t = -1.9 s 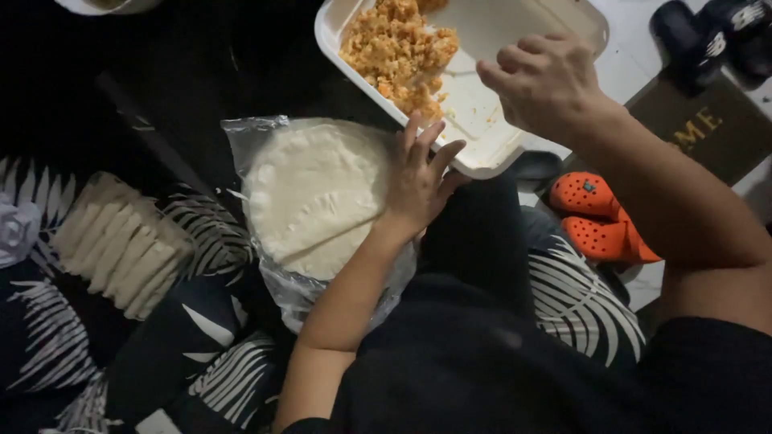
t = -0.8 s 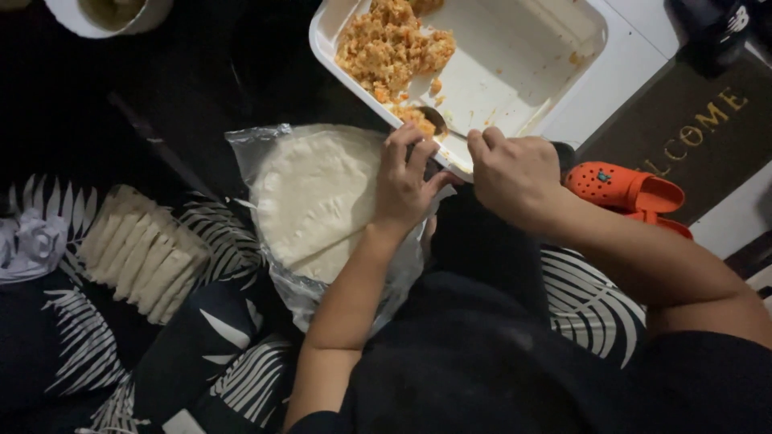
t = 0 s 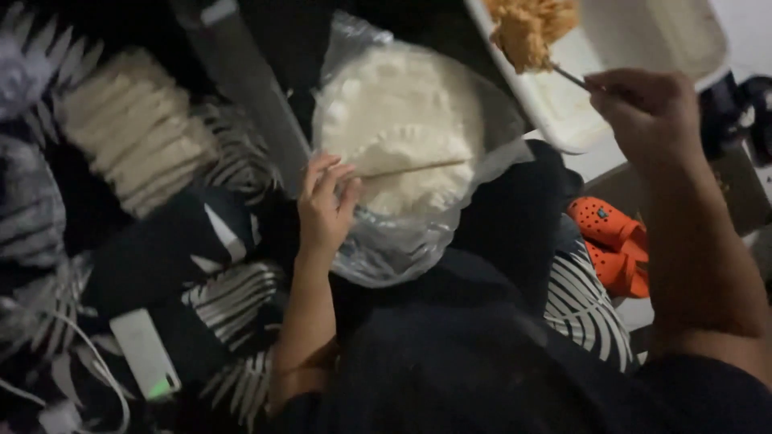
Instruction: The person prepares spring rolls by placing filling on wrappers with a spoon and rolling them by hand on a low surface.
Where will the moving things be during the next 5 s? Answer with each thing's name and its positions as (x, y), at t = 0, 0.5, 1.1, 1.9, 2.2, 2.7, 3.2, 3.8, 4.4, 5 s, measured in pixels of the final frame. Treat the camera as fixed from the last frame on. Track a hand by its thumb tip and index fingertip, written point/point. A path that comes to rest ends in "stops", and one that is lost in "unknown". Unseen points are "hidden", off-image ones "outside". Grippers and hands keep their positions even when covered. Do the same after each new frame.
metal spoon: (567, 76) (435, 143) (440, 148) (417, 155) (400, 161) (398, 164) (398, 164) (402, 161) (427, 164) (418, 161)
portion of orange filling: (523, 47) (395, 150) (396, 144) (381, 148) (386, 149) (386, 149) (386, 149) (379, 151) stops
left hand: (356, 180)/(354, 171) (359, 165)/(354, 154) (364, 162)/(365, 147) (361, 164)/(365, 146) (369, 167)/(365, 143) (367, 169)/(364, 143) (350, 164)/(321, 140) (348, 170)/(346, 138) (356, 169)/(348, 141) (355, 168)/(346, 140)
right hand: (593, 95)/(587, 78) (474, 141)/(454, 136) (486, 153)/(470, 156) (462, 156)/(440, 158) (439, 164)/(424, 163) (434, 165)/(419, 164) (441, 165)/(417, 165) (456, 163)/(428, 160) (477, 173)/(455, 172) (462, 172)/(442, 168)

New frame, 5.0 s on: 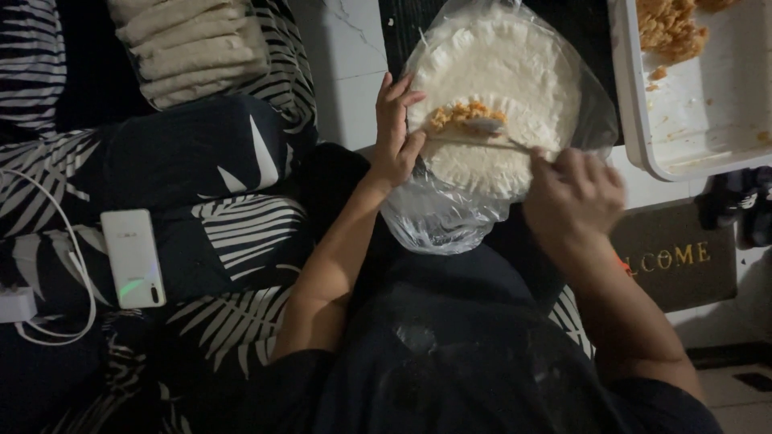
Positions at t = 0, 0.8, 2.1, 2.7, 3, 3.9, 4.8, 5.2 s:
metal spoon: (509, 139) (487, 127) (484, 134) (479, 127) (526, 145) (517, 147) (501, 127) (496, 128)
right hand: (554, 161)/(534, 152) (522, 137)/(511, 131) (518, 154)/(504, 134) (510, 146)/(502, 128) (566, 159)/(552, 152) (560, 167)/(544, 156) (554, 149)/(530, 141) (535, 140)/(524, 133)

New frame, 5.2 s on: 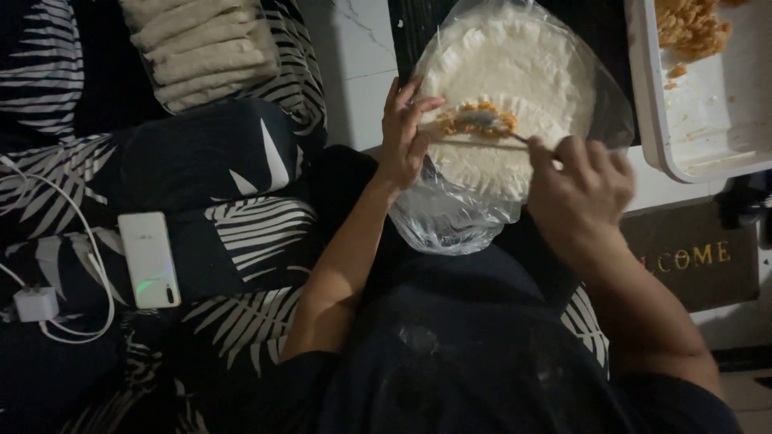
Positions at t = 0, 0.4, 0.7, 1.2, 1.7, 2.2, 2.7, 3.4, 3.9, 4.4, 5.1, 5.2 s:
metal spoon: (507, 131) (507, 136) (506, 134) (496, 130) (529, 130) (550, 142) (539, 143) (529, 122) (564, 132) (563, 136) (516, 138) (521, 134)
portion of orange filling: (475, 122) (476, 115) (478, 114) (478, 124) (473, 125) (481, 118) (484, 118) (494, 121) (496, 123) (497, 122) stops
left hand: (425, 130)/(441, 102) (428, 126)/(451, 103) (452, 136)/(452, 105) (441, 138)/(451, 105) (451, 141)/(450, 107) (464, 137)/(460, 105) (458, 137)/(462, 107) (460, 139)/(458, 105) (465, 137)/(461, 105) (471, 142)/(459, 104) (460, 140)/(457, 105) (463, 139)/(459, 105)
right hand: (547, 143)/(536, 136) (553, 147)/(536, 144) (545, 144)/(531, 139) (531, 143)/(520, 133) (562, 157)/(555, 138) (585, 174)/(576, 155) (575, 170)/(568, 150) (567, 148)/(555, 127) (609, 154)/(595, 140) (597, 160)/(592, 141) (558, 153)/(542, 146) (555, 148)/(547, 141)

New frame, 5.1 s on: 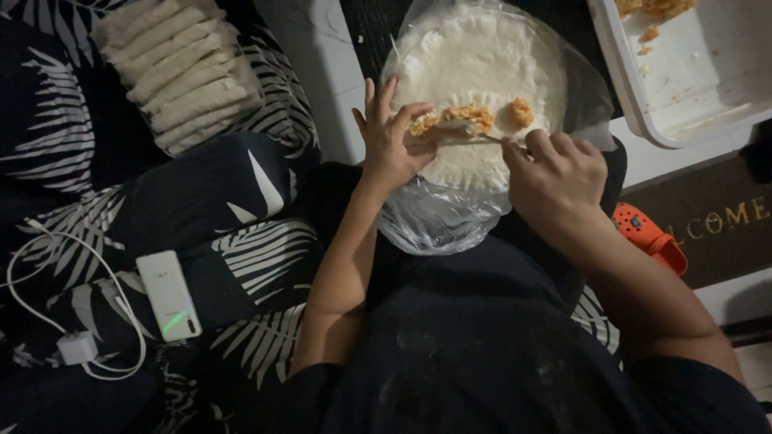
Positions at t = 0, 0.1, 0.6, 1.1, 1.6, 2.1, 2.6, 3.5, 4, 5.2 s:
metal spoon: (484, 136) (488, 132) (488, 132) (521, 126) (528, 136) (542, 130) (589, 125) (558, 120) (560, 133) (528, 145)
right hand: (527, 145)/(510, 140) (524, 140)/(514, 135) (538, 136)/(521, 120) (564, 132)/(558, 129) (567, 149)/(556, 135) (590, 153)/(572, 143) (636, 148)/(619, 151) (593, 139)/(584, 126) (608, 148)/(592, 132) (584, 160)/(555, 153)

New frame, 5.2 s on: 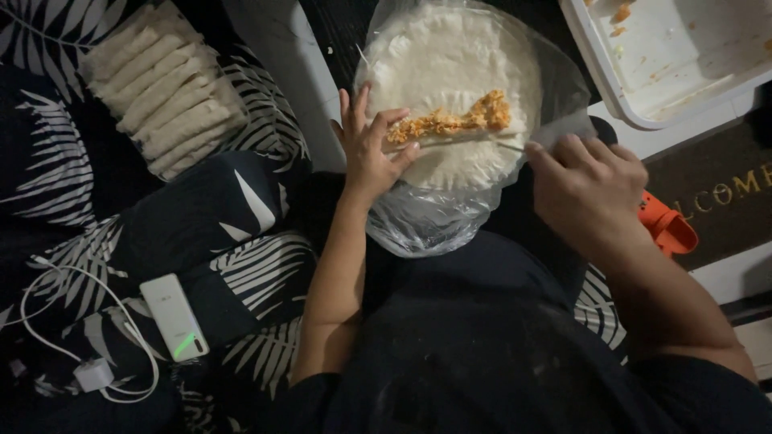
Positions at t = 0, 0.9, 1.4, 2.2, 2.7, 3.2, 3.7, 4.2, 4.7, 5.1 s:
metal spoon: (501, 142) (455, 127) (490, 125) (452, 135) (435, 143) (456, 135) (446, 134) (445, 145) (457, 150) (475, 143)
left hand: (418, 145)/(406, 117) (415, 144)/(405, 113) (409, 146)/(405, 113) (399, 142)/(395, 113) (401, 147)/(382, 102) (390, 148)/(383, 110) (396, 148)/(383, 109) (394, 143)/(383, 108) (392, 149)/(385, 109) (411, 152)/(409, 111)
right hand: (557, 152)/(528, 148) (497, 137)/(479, 123) (528, 138)/(513, 123) (503, 145)/(476, 141) (478, 154)/(464, 152) (496, 145)/(482, 143) (494, 148)/(473, 139) (489, 154)/(470, 143) (507, 163)/(485, 157) (519, 158)/(509, 159)

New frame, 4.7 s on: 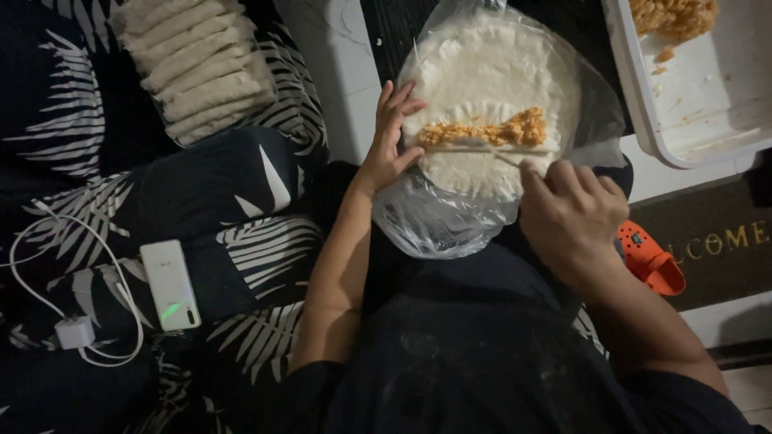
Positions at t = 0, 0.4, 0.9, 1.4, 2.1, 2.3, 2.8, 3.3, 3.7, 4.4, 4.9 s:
metal spoon: (497, 154) (516, 151) (577, 146) (589, 157) (584, 122) (596, 118) (596, 120) (595, 125) (605, 133) (709, 80) (736, 1)
portion of orange filling: (482, 131) (487, 127) (490, 126) (498, 128) (502, 131) (501, 131) (504, 129) (508, 127) (561, 128) (592, 141) (592, 141)
left hand: (423, 146)/(425, 105) (440, 152)/(447, 111) (444, 147)/(445, 112) (442, 148)/(442, 111) (442, 146)/(441, 110) (443, 147)/(441, 110) (445, 145)/(442, 109) (442, 142)/(440, 111) (550, 104)/(555, 100) (614, 77)/(657, 52) (500, 107)/(511, 87)
right hand: (545, 174)/(525, 165) (557, 171)/(548, 171) (628, 173)/(606, 163) (627, 174)/(622, 164) (619, 145)/(617, 119) (641, 138)/(626, 118) (659, 121)/(630, 112) (650, 124)/(640, 136) (651, 139)/(638, 144) (765, 101)/(751, 131) outside

